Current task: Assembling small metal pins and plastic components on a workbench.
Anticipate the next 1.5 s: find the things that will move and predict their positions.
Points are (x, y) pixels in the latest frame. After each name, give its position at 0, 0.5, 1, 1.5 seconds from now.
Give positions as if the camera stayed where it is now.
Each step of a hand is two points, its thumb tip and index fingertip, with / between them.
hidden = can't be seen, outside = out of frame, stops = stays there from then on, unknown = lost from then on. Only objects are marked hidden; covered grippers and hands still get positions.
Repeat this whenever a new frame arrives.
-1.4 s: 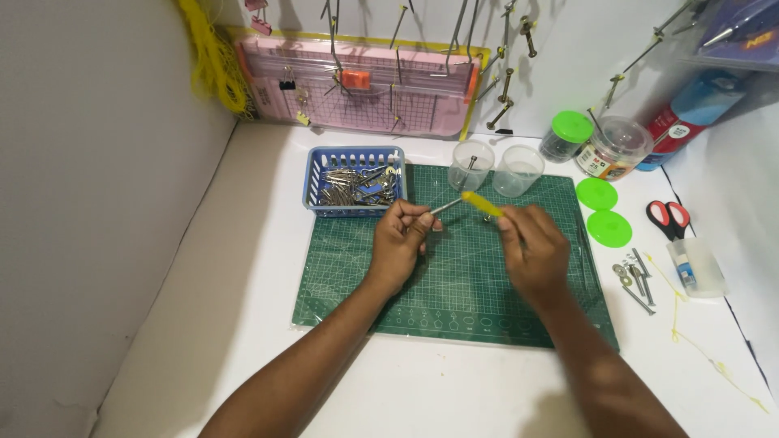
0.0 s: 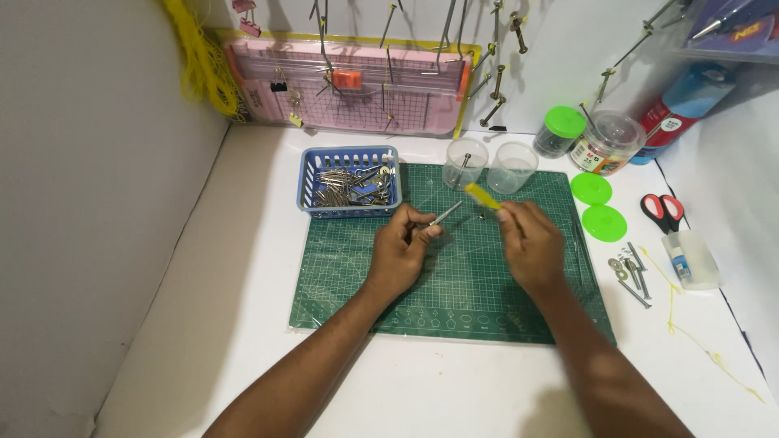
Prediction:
yellow plastic brush: (484, 198) (476, 207) (461, 211) (481, 198)
left hand: (438, 228)/(431, 226) (438, 230)/(430, 224) (430, 216)/(428, 211) (426, 208)/(428, 209)

